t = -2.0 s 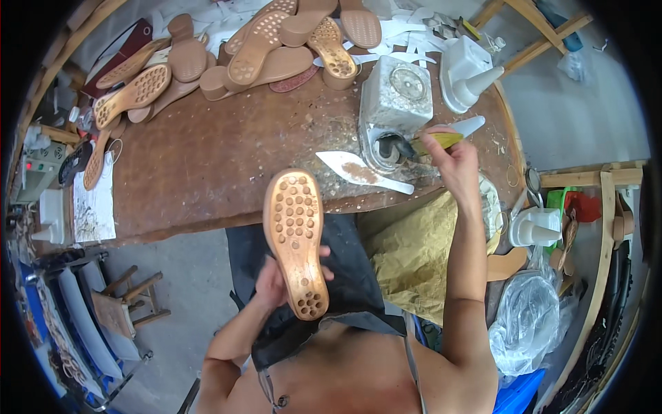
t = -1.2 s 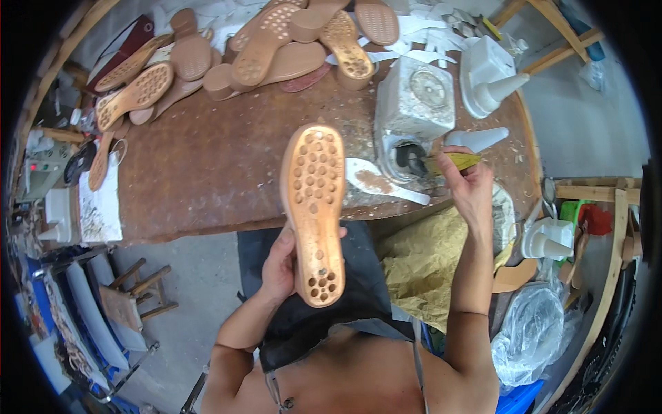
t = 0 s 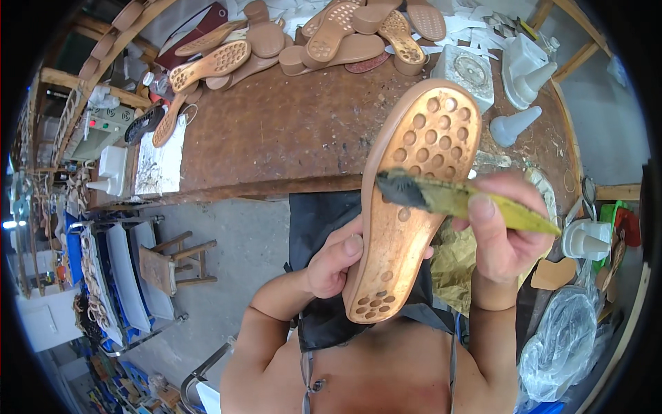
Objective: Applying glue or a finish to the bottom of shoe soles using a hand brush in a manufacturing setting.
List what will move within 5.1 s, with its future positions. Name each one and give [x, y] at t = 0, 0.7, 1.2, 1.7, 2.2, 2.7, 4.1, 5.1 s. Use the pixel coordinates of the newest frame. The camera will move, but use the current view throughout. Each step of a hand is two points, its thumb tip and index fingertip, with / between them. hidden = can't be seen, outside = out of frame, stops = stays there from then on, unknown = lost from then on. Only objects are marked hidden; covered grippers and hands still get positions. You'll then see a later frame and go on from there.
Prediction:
yellow-handled glue brush: [463, 201] [426, 275] [412, 293] [413, 274] [406, 285] [432, 274] [478, 134] [490, 150]
tan heeled shoe sole: [412, 202] [384, 186] [383, 184] [403, 201] [397, 205] [396, 236] hidden hidden
left hand: [358, 234]/[412, 208] [337, 200]/[395, 162] [338, 164]/[395, 143] [374, 171]/[418, 167] [373, 170]/[414, 174] [388, 189]/[417, 202] unknown
right hand: [476, 196]/[483, 173] [429, 284]/[448, 262] [409, 299]/[425, 280] [417, 279]/[418, 255] [402, 291]/[410, 263] [423, 282]/[413, 282] [478, 134]/[475, 129] [493, 144]/[491, 140]

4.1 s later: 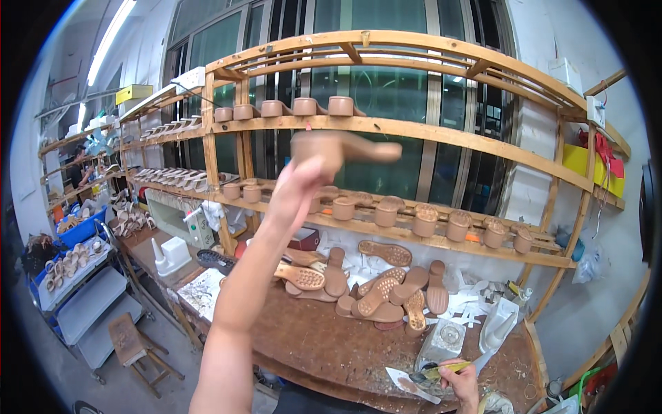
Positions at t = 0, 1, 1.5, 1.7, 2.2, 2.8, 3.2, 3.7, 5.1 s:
yellow-handled glue brush: [443, 371] [451, 380] [449, 370] [442, 370] [447, 371] [456, 377] [426, 372] [442, 358] [389, 390]
tan heeled shoe sole with pale holes: [374, 297] [378, 296] [334, 329] [331, 345] [353, 323] [348, 370] [364, 380] [362, 397] [377, 379]
left hand: [318, 166]/[327, 154] [375, 316]/[369, 295] [307, 341]/[314, 331] [322, 363]/[324, 348] [347, 347]/[343, 308] [349, 402]/[324, 355] [314, 374]/[355, 381] [311, 379]/[348, 395] [336, 378]/[364, 379]
right hand: [442, 370]/[441, 368] [453, 376]/[453, 375] [449, 368]/[450, 368] [441, 369]/[444, 366] [448, 368]/[450, 367] [457, 372]/[457, 372] [433, 367]/[435, 362] [450, 351]/[449, 347] [393, 391]/[396, 381]

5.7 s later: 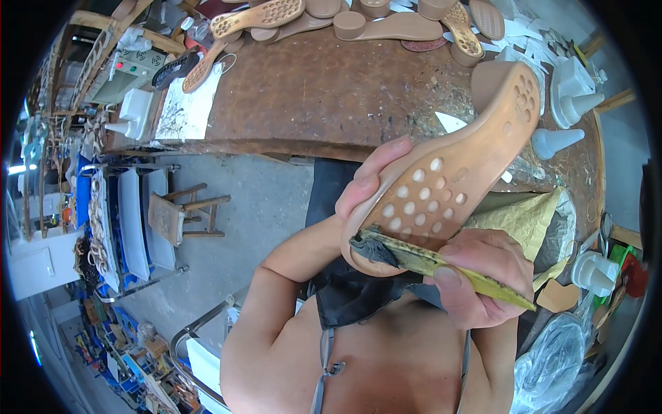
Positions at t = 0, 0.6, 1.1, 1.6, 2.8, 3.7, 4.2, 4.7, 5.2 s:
yellow-handled glue brush: [440, 266] [500, 297] [518, 304] [497, 174] [518, 131] [544, 169] [551, 147] [498, 233] [449, 274]
tan heeled shoe sole with pale holes: [450, 176] [479, 247] [492, 258] [430, 198] [405, 189] [448, 165] [466, 187] [462, 177] [439, 161]
left hand: [369, 177]/[409, 139] [457, 297]/[464, 221] [456, 314]/[496, 215] [357, 154]/[434, 124] [384, 194]/[412, 191] [415, 160]/[450, 159] [428, 194]/[467, 192] [412, 194]/[451, 176] [389, 171]/[446, 153]
right hand: [431, 265]/[447, 245] [497, 306]/[504, 289] [515, 311]/[524, 297] [499, 176]/[507, 152] [518, 127]/[520, 126] [555, 157]/[550, 150] [565, 146]/[564, 134] [499, 238]/[517, 223] [446, 282]/[473, 264]

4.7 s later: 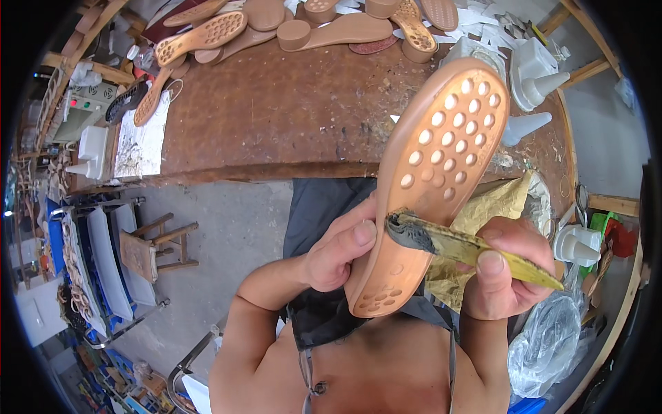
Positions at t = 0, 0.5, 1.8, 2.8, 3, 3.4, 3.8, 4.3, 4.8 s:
yellow-handled glue brush: [471, 249] [423, 298] [368, 331] [388, 310] [367, 330] [384, 331] [429, 274] [400, 295] [423, 295]
tan heeled shoe sole with pale holes: [426, 191] [399, 180] [358, 196] [379, 216] [373, 209] [387, 239] [389, 230] [319, 155] [341, 173]
left hand: [372, 222]/[414, 188] [342, 205]/[406, 166] [310, 179]/[373, 146] [349, 181]/[399, 172] [335, 177]/[395, 158] [379, 192]/[414, 202] [370, 188]/[413, 181] [257, 179]/[329, 121] [261, 167]/[356, 126]
right hand: [472, 255]/[491, 236] [420, 305]/[447, 287] [370, 338]/[376, 327] [380, 327]/[397, 302] [368, 330]/[379, 311] [390, 339]/[380, 332] [439, 298]/[435, 275] [397, 299]/[420, 280] [436, 303]/[455, 269]

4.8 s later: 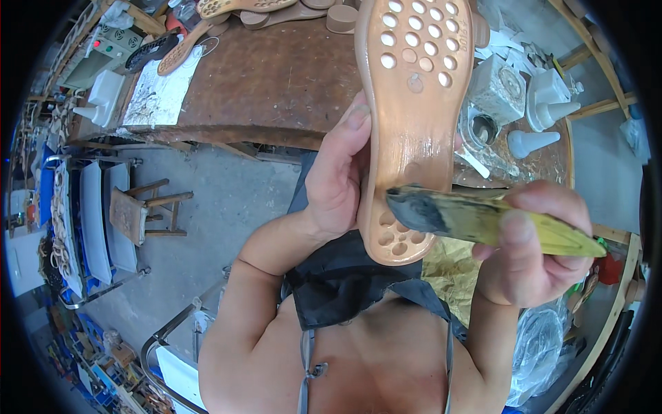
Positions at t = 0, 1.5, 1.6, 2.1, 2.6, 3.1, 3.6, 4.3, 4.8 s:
yellow-handled glue brush: [491, 223] [492, 175] [501, 170] [495, 154] [523, 162] [506, 151] [506, 138] [504, 137] [516, 153]
tan heeled shoe sole with pale holes: [412, 124] [350, 117] [334, 123] hidden hidden hidden hidden hidden hidden
tan heeled shoe sole with golden face: [383, 25] [383, 25] [383, 25] [383, 25] [383, 25] [386, 22] [356, 39] [359, 65] [381, 131]
left hand: [346, 99]/[425, 92] [285, 101]/[347, 99] [315, 151]/[306, 111] unknown
right hand: [505, 226]/[516, 201] [504, 162]/[499, 156] [511, 158]/[505, 153] [502, 146]/[498, 144] [528, 154]/[522, 157] [514, 143]/[508, 142] [507, 136]/[506, 134] [504, 134]/[505, 133] [520, 145]/[517, 144]

